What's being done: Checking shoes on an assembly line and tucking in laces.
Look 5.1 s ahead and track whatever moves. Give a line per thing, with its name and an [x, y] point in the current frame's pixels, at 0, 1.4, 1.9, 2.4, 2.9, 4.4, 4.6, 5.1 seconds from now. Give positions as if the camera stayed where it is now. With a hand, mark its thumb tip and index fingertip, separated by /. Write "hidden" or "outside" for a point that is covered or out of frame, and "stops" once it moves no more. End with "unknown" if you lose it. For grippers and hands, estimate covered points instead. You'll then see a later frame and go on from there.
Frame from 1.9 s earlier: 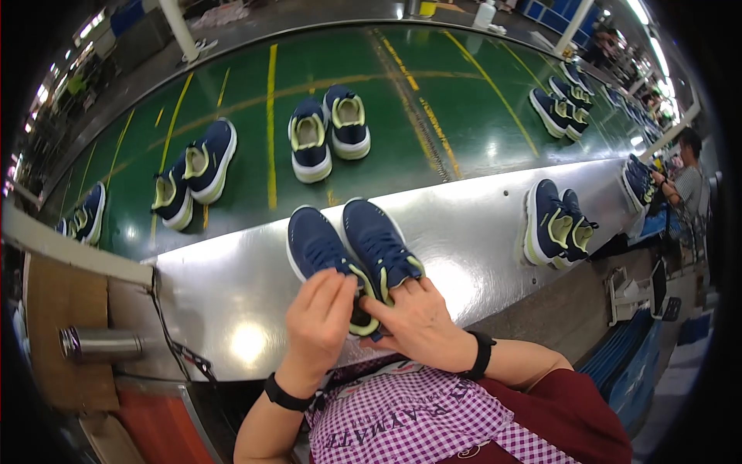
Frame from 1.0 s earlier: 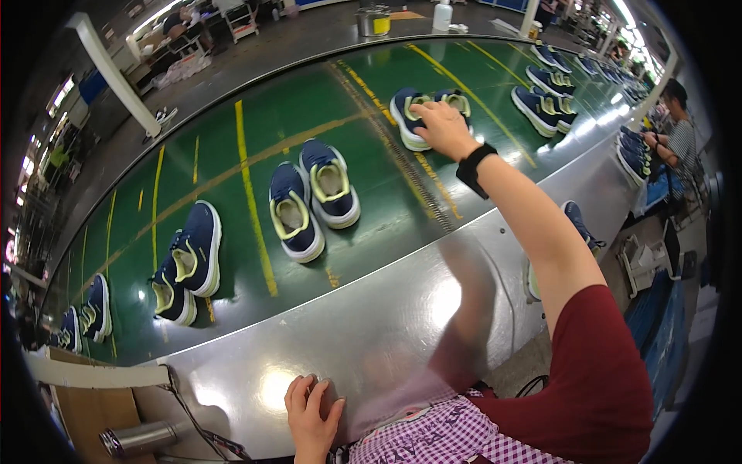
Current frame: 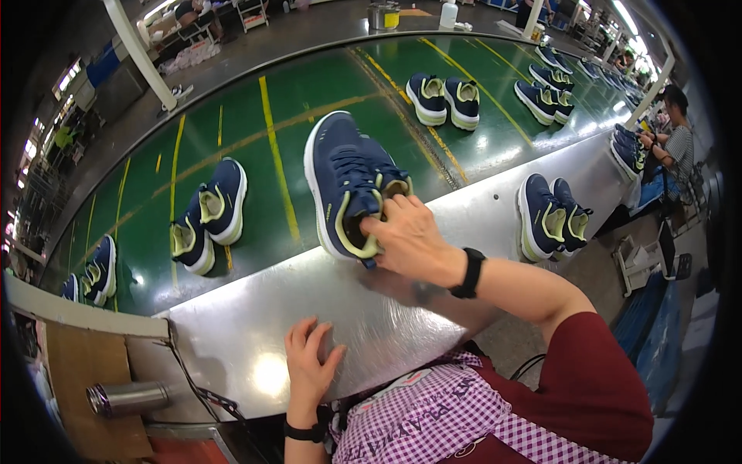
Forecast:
navy sneaker with lime lining (left foot): [342, 186] [312, 356] [300, 358] [306, 358] [317, 355] [309, 352] [306, 352] [301, 356]
navy sneaker with lime lining (right foot): [386, 174] [385, 292] stops
left hand: [340, 351]/[328, 330] [367, 402]/[333, 382] [361, 396]/[323, 379] [365, 397]/[328, 380] [303, 386]/[292, 366] [298, 387]/[280, 363] [323, 391]/[305, 373] [319, 394]/[314, 380]
right hand: [376, 255]/[367, 232] [336, 363]/[336, 355] [338, 364]/[336, 358] [349, 387]/[336, 350] [355, 379]/[343, 328] [347, 377]/[329, 323] [348, 375]/[329, 326] [347, 376]/[329, 335]

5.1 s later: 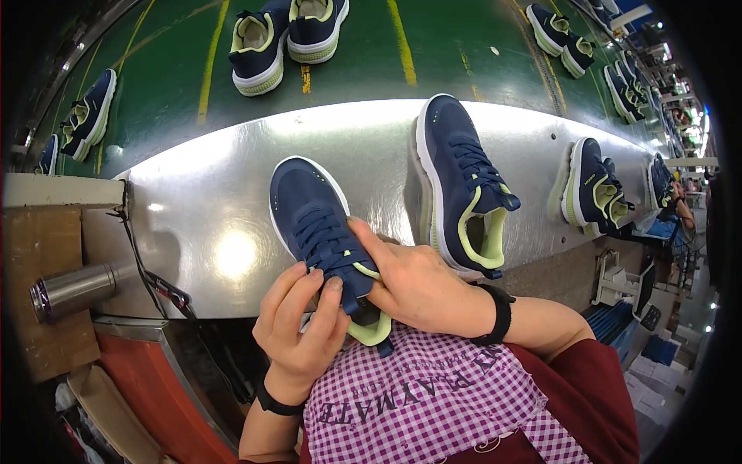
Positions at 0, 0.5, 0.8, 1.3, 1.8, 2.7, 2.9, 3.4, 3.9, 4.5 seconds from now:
navy sneaker with lime lining (left foot): [325, 241] [331, 248] [331, 248] [330, 248] [326, 250] [326, 253] [329, 250] [321, 255] [417, 185] [493, 56]
navy sneaker with lime lining (right foot): [465, 186] [465, 186] [465, 186] [465, 186] [465, 186] [465, 186] [465, 186] [465, 186] [494, 170] [541, 57]
left hand: [330, 300]/[336, 280] [344, 300]/[290, 253] [347, 296]/[300, 255] [339, 290]/[299, 254] [327, 304]/[292, 263] [288, 265]/[294, 241] [306, 295]/[279, 244] [320, 300]/[265, 248] [410, 243]/[379, 164] [326, 259]/[317, 225]
right hand: [372, 280]/[362, 219] [376, 259]/[374, 246] [367, 258]/[372, 251] [377, 245]/[381, 235] [369, 306]/[362, 230] [374, 293]/[365, 230] [371, 292]/[366, 230] [396, 309]/[402, 269] [442, 297]/[444, 238] [505, 85]/[518, 71]

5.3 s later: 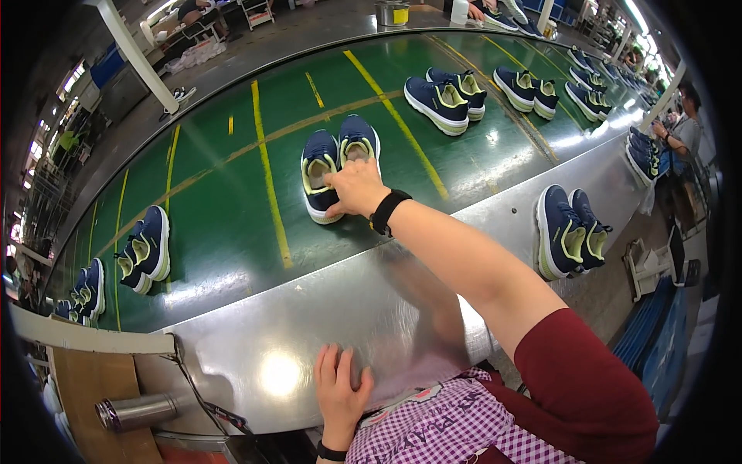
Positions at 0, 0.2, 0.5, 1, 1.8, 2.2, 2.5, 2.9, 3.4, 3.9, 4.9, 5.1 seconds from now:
navy sneaker with lime lining (left foot): [321, 175] [319, 170] [315, 188] [328, 323] [302, 344] stops
navy sneaker with lime lining (right foot): [359, 148] [358, 142] [352, 151] [376, 282] [373, 330] [368, 329] [365, 329] [368, 329] [390, 341] [400, 348] [399, 354] [393, 355]
left hand: [365, 372]/[350, 352] [361, 371]/[347, 351] [359, 369]/[344, 350] [354, 389]/[305, 362] [423, 407]/[413, 379] [414, 401]/[423, 385] [415, 405]/[422, 390] [418, 405]/[425, 387] [443, 416]/[453, 404] [375, 352]/[372, 332] [386, 392]/[347, 347] [405, 401]/[351, 341]
right hand: [329, 218]/[334, 190] [331, 224]/[335, 198] [358, 239]/[353, 224] [377, 371]/[361, 350] [402, 329]/[399, 322] [390, 331]/[391, 325] [396, 333]/[391, 324] [413, 338]/[388, 321] [429, 372]/[413, 318] [426, 374]/[428, 324] [438, 362]/[427, 332] [418, 335]/[413, 326]

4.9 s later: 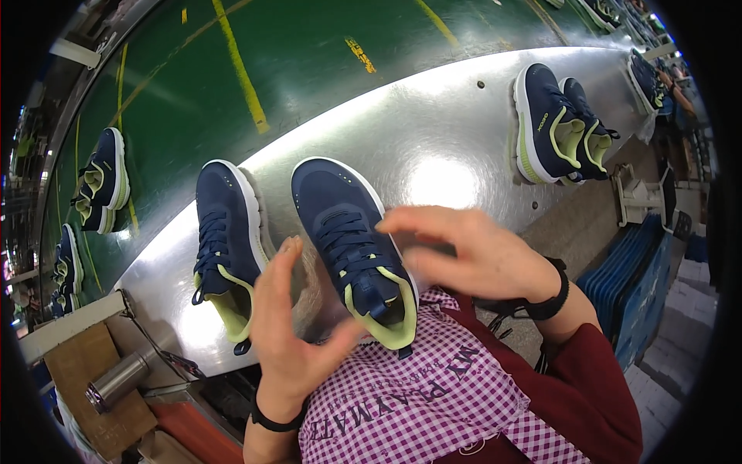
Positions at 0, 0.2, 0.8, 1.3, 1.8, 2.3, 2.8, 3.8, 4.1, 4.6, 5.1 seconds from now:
navy sneaker with lime lining (left foot): [230, 253] [230, 253] [230, 253] [230, 253] [230, 253] [214, 287] [196, 209] [173, 55] stops
navy sneaker with lime lining (right foot): [354, 249] [349, 252] [351, 249] [352, 251] [357, 248] [276, 266] [265, 202] [209, 23] stops
left hand: [343, 303]/[282, 243] [372, 313]/[291, 236] [367, 309]/[303, 233] [367, 298]/[305, 228] [317, 341]/[277, 301] [320, 353]/[296, 310] [289, 281]/[265, 249] unknown
right hand: [408, 261]/[392, 220] [379, 223]/[374, 212] [372, 216]/[375, 212] [388, 225]/[365, 203] [418, 320]/[396, 259] [313, 313]/[278, 248] [271, 118]/[260, 122] [269, 124]/[259, 127] [273, 129]/[263, 131] [261, 134]/[253, 137] [257, 141]/[249, 141]

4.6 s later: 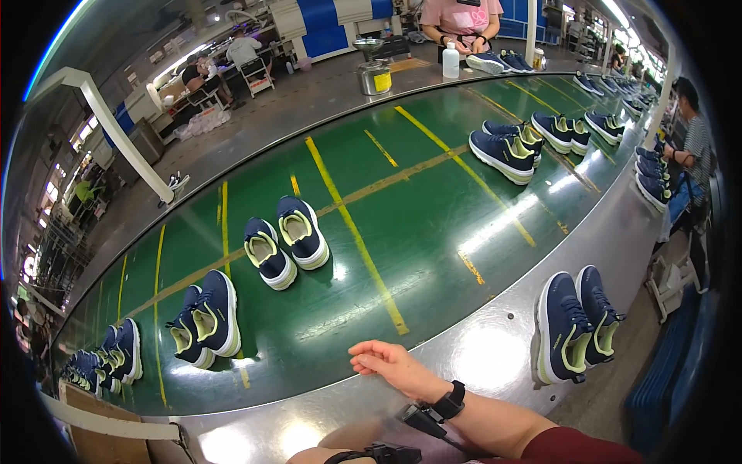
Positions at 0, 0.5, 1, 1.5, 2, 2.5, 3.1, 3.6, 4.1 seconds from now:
right hand: [358, 356]/[348, 353] [355, 361]/[345, 356] [352, 360]/[343, 355] [345, 364]/[336, 358] [340, 368]/[331, 361] [331, 372]/[322, 365] [323, 375]/[316, 368] [312, 379]/[306, 371] [307, 381]/[301, 373]

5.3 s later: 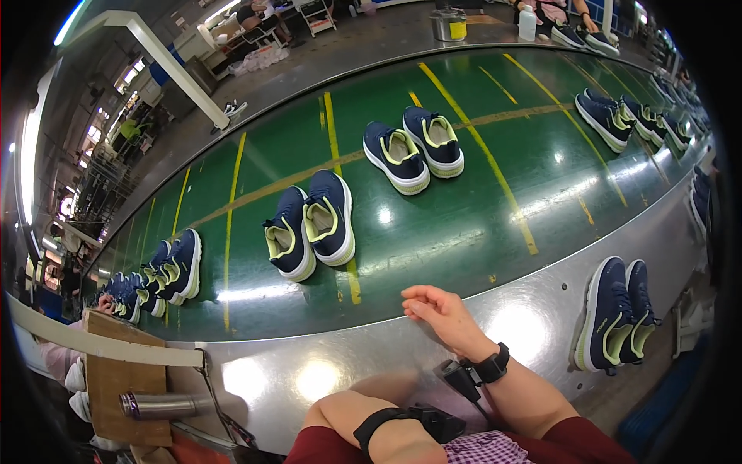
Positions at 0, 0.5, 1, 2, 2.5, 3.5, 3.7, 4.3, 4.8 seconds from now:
navy sneaker with lime lining (left foot): [289, 234] [289, 234] [289, 234] [289, 234] [289, 234] [289, 234] [289, 234] [293, 215] [290, 216]
navy sneaker with lime lining (right foot): [329, 217] [329, 217] [329, 217] [329, 217] [329, 217] [329, 217] [329, 217] [339, 218] [340, 230]
left hand: outside outside outside outside outside [389, 365]/[388, 356] [334, 312]/[315, 278] [346, 261]/[327, 238] [347, 283]/[330, 261]
right hand: [412, 303]/[403, 294] [405, 303]/[397, 296] [395, 307]/[387, 298] [378, 311]/[372, 303] [372, 313]/[366, 304] [349, 306]/[343, 298] [349, 304]/[343, 296] [346, 301]/[344, 291] [356, 286]/[362, 268]

